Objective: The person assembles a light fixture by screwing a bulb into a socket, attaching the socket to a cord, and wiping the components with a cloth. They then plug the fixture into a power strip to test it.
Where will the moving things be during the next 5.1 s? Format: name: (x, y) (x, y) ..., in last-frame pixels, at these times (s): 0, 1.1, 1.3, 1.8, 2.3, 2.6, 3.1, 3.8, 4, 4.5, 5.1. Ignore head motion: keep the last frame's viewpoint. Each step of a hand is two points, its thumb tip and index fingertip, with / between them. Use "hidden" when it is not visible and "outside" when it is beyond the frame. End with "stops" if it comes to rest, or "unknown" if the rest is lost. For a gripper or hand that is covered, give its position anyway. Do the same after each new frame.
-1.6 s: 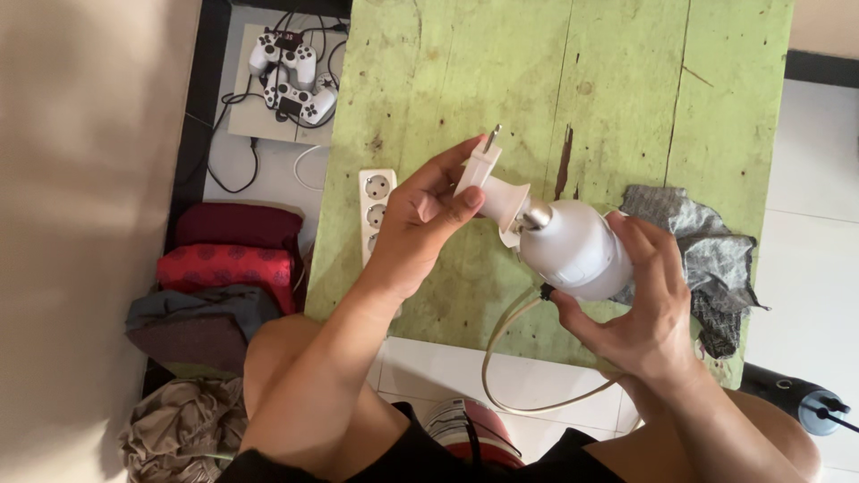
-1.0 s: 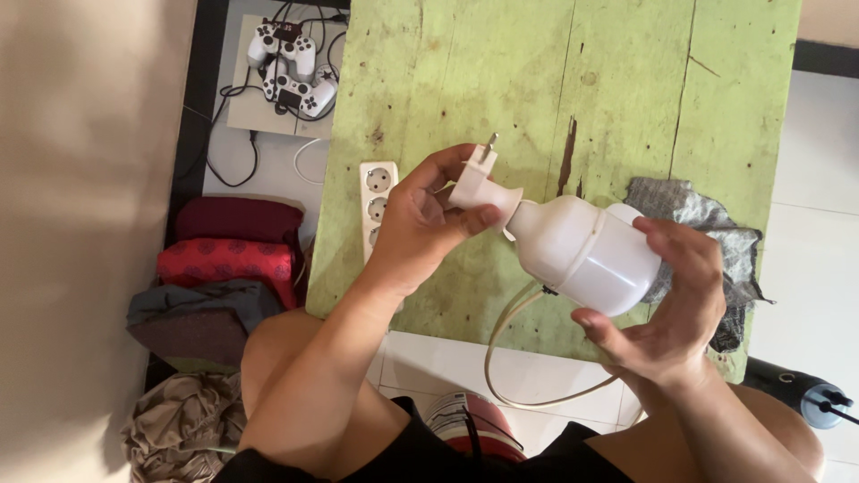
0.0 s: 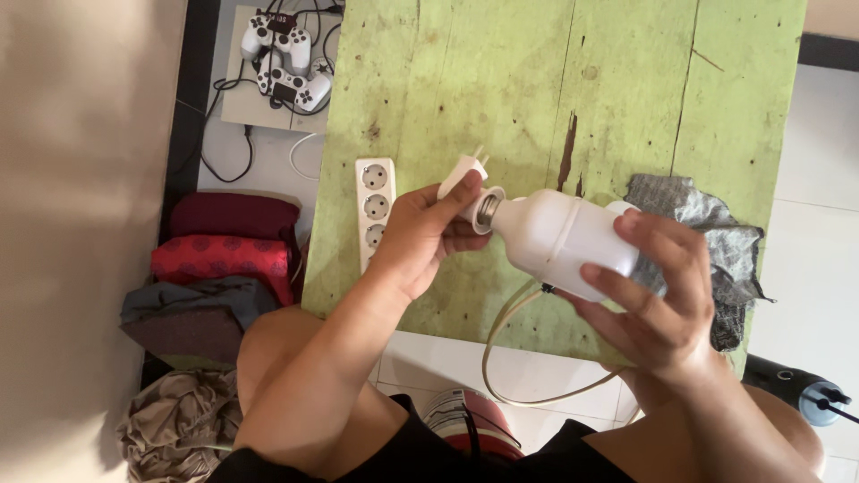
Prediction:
white LED light bulb: (568, 241) (573, 257) (565, 256) (569, 243) (568, 247) (571, 248) (563, 245) (528, 246) (528, 252) (522, 247) (523, 246)
white plug-in bulb socket with switch: (472, 196) (483, 194) (477, 195) (479, 186) (480, 183) (483, 187) (478, 184) (444, 200) stops
left hand: (476, 185)/(484, 197) (496, 205)/(489, 173) (493, 201)/(485, 172) (493, 196)/(488, 167) (491, 192)/(487, 164) (491, 195)/(489, 168) (488, 192)/(484, 165) (456, 203)/(452, 186) (456, 203)/(452, 186) (454, 198)/(447, 182) (457, 198)/(449, 192)
right hand: (564, 291)/(595, 262) (610, 292)/(607, 218) (616, 303)/(628, 209) (595, 290)/(621, 232) (610, 287)/(606, 221) (654, 253)/(624, 219) (644, 245)/(559, 236) (573, 297)/(583, 223) (535, 308)/(582, 240) (528, 303)/(581, 246) (525, 302)/(581, 232)

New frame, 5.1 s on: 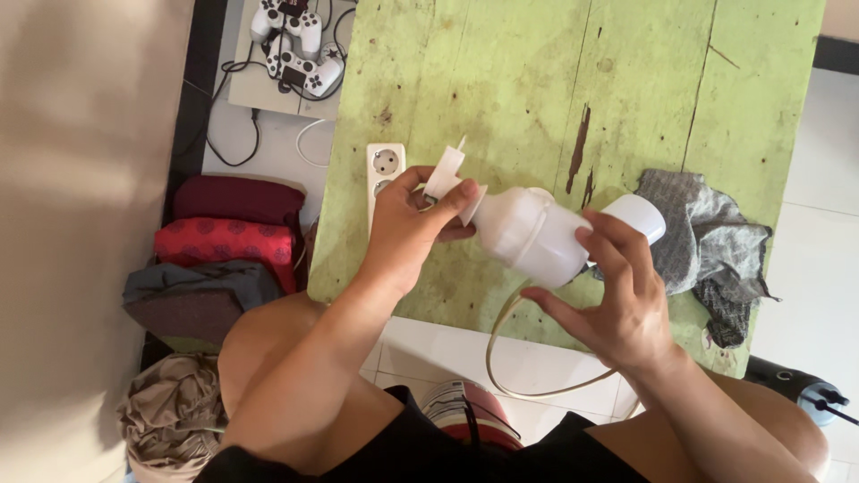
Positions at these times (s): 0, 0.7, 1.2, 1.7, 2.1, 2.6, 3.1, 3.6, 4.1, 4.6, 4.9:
white LED light bulb: (533, 236) (465, 286) (453, 285) (446, 289) stops
white plug-in bulb socket with switch: (452, 186) (401, 243) stops
left hand: (469, 186)/(459, 181) (394, 208)/(379, 195) (385, 232)/(389, 220) (382, 234)/(389, 223) (377, 248)/(389, 229) (381, 252)/(390, 233) (383, 241)/(389, 236) (362, 223)/(374, 215) (365, 227)/(373, 198) (366, 219)/(372, 195) (371, 227)/(396, 186)
right hand: (532, 294)/(592, 224) (490, 311)/(492, 283) (471, 313)/(484, 281) (459, 320)/(481, 287) (459, 321)/(482, 288) (457, 325)/(480, 287) (462, 329)/(480, 288) (457, 323)/(470, 282) stops

